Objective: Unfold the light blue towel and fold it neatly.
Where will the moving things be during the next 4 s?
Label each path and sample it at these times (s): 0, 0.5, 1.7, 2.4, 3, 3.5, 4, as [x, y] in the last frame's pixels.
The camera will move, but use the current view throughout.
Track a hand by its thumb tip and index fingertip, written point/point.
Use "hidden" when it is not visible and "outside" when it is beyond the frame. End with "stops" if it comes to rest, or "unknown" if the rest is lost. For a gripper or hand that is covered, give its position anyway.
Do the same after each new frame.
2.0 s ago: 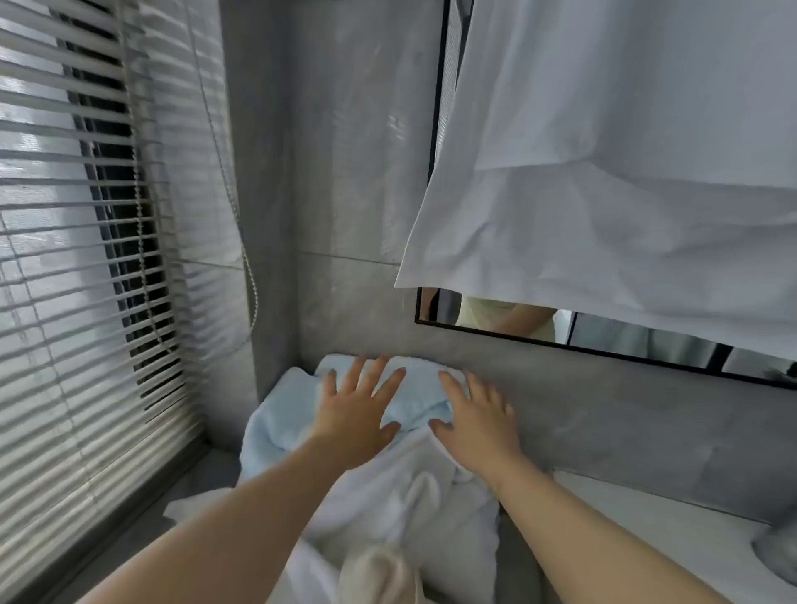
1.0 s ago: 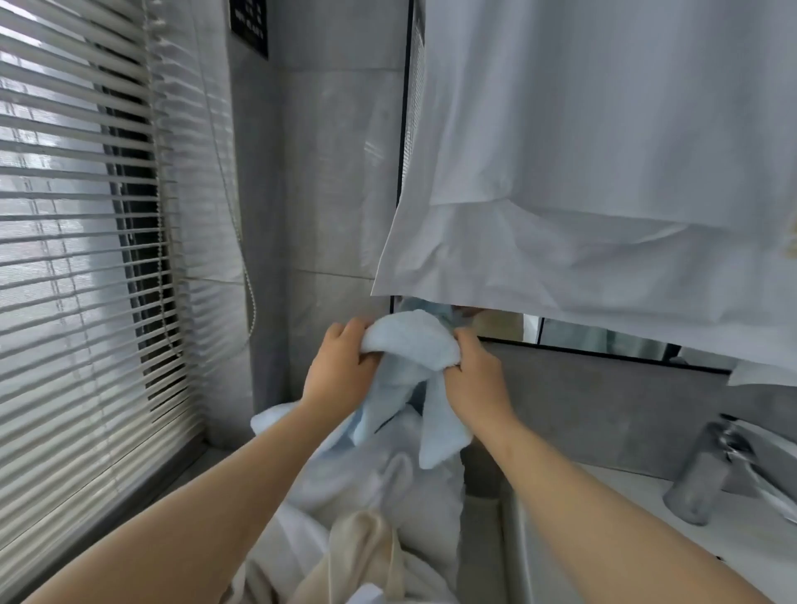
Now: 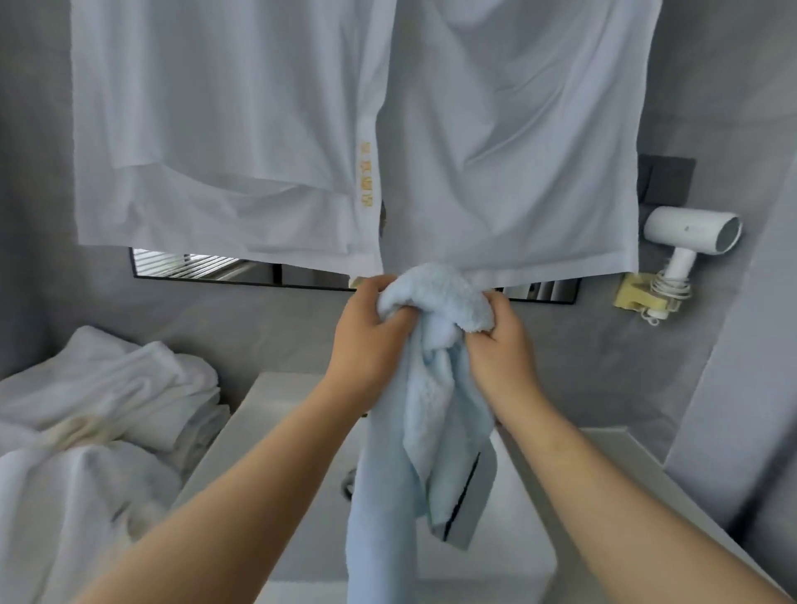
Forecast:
light blue towel: [421, 417] [540, 433] [621, 500] [587, 534] [630, 587] [645, 570] [629, 559]
left hand: [411, 303]/[414, 287] [520, 337]/[514, 330] [576, 436]/[566, 435] [579, 535]/[551, 520] [586, 520]/[554, 526] [612, 534]/[611, 527] [590, 528]/[560, 507]
right hand: [464, 313]/[458, 302] [568, 349]/[568, 342] [612, 433]/[614, 431] [594, 541]/[583, 505] [646, 560]/[646, 546] [655, 525]/[655, 527] [628, 531]/[630, 513]

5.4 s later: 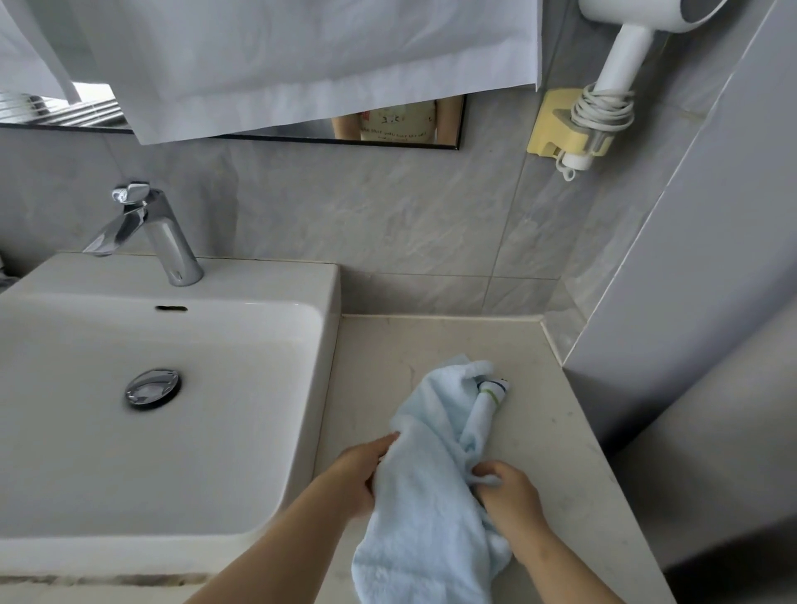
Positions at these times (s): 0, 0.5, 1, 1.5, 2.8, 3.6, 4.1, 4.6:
light blue towel: [430, 492] [437, 494] [430, 531] [433, 538] [435, 483] [437, 446] [431, 454] [437, 473]
left hand: [410, 437]/[413, 452] [387, 456]/[386, 419] [370, 458]/[367, 463] [378, 474]/[365, 482] [411, 372]/[424, 357] [382, 352]/[390, 345] [410, 392]/[400, 364] [392, 470]/[397, 464]
right hand: [476, 487]/[467, 485] [492, 498]/[482, 453] [464, 482]/[479, 452] [497, 495]/[505, 499] [493, 400]/[481, 370] [495, 365]/[495, 353] [460, 397]/[463, 373] [484, 482]/[483, 461]

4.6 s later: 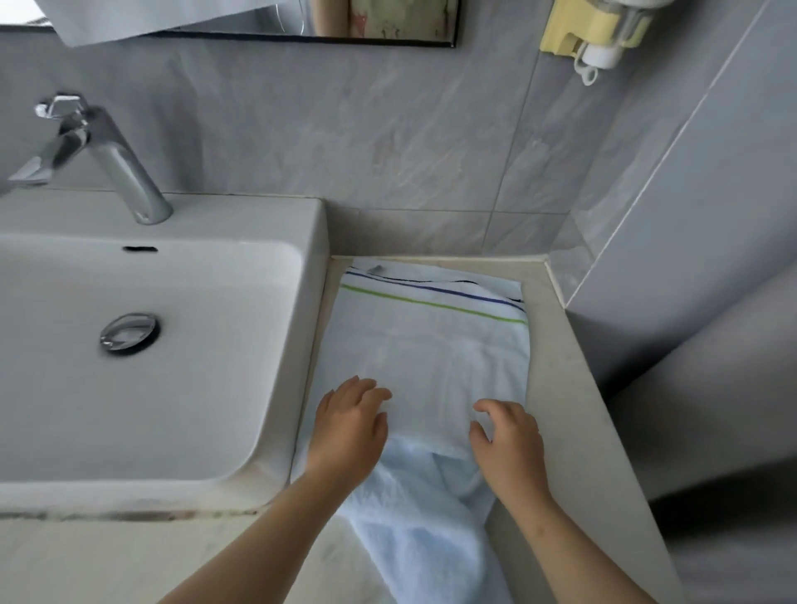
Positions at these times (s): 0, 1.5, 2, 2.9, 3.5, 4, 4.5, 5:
light blue towel: [426, 417] [411, 479] [408, 500] [416, 542] [407, 575] [415, 540] [428, 520] [425, 480]
left hand: [378, 415]/[385, 409] outside outside outside/[256, 594] outside outside outside/[308, 577] [315, 584]/[340, 560]
right hand: [475, 426]/[475, 406] outside outside outside outside outside/[504, 603] outside/[586, 576] outside

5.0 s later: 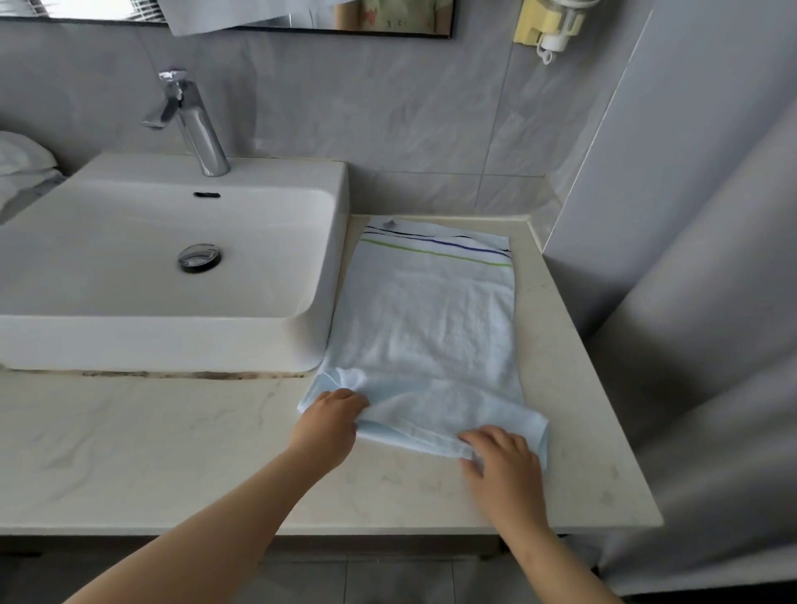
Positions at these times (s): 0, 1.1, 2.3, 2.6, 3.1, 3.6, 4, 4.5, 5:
light blue towel: [430, 342] [436, 396] [448, 327] [443, 312] [444, 321] [441, 314] [440, 302] [445, 262] [457, 207]
left hand: [351, 409]/[368, 400] [353, 354]/[358, 349] [364, 219]/[364, 229] [373, 220]/[371, 232] [379, 239]/[374, 246] [381, 239]/[379, 240] [387, 226]/[382, 226] [373, 168]/[369, 165] [348, 93]/[345, 99]
right hand: [458, 482]/[455, 449] [529, 402]/[529, 406] [550, 237]/[546, 239] [530, 235]/[526, 240] [508, 254]/[508, 261] [497, 256]/[495, 253] [488, 239]/[491, 231] [527, 188]/[535, 180] [587, 105]/[582, 121]

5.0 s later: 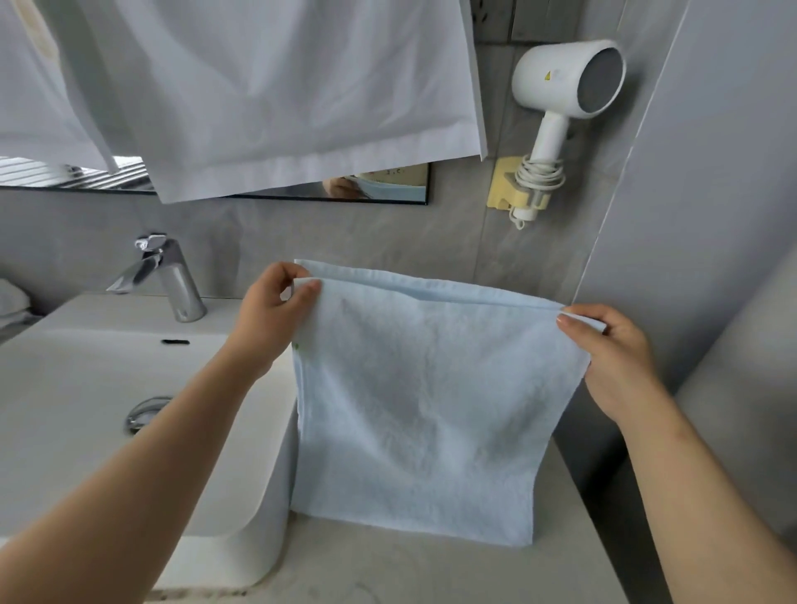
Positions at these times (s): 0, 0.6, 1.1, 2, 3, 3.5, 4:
light blue towel: [430, 405] [427, 403] [396, 404] [420, 407] [449, 474] [443, 464] [440, 483]
left hand: [314, 276]/[309, 286] [307, 270]/[302, 277] [310, 267]/[299, 275] [315, 283]/[317, 283] [345, 354]/[354, 353] [344, 351]/[355, 350] [419, 460]/[418, 424]
right hand: [563, 310]/[560, 312] [559, 319]/[577, 315] [529, 361]/[533, 359] [556, 326]/[562, 328] [550, 371]/[543, 362] [531, 372]/[521, 370] [455, 451]/[458, 423]

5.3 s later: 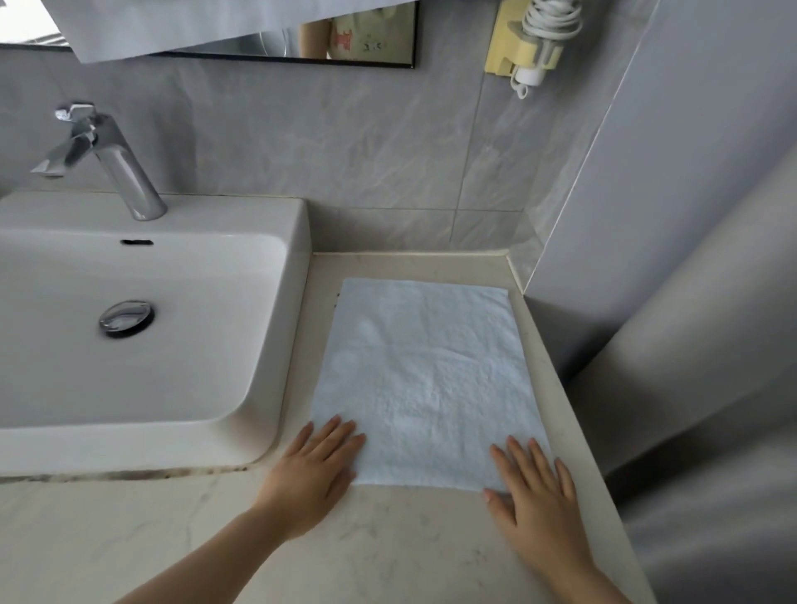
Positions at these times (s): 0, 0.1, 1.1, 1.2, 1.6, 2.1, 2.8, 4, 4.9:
light blue towel: [427, 384] [426, 385] [417, 403] [419, 421] [422, 405] [432, 436] [430, 405] [426, 402] [422, 367]
left hand: [349, 459]/[345, 451] [351, 476]/[345, 452] [311, 459]/[326, 465] [314, 466]/[322, 472] [323, 413]/[320, 408] [324, 412]/[330, 416] [334, 342]/[331, 346] [388, 371]/[377, 344] [339, 335]/[329, 337]
right hand: [493, 472]/[497, 452] [495, 478]/[493, 458] [530, 495]/[526, 502] [533, 507]/[538, 514] [522, 432]/[524, 432] [534, 449]/[536, 450] [519, 351]/[517, 358] [466, 382]/[472, 356] [497, 355]/[513, 333]

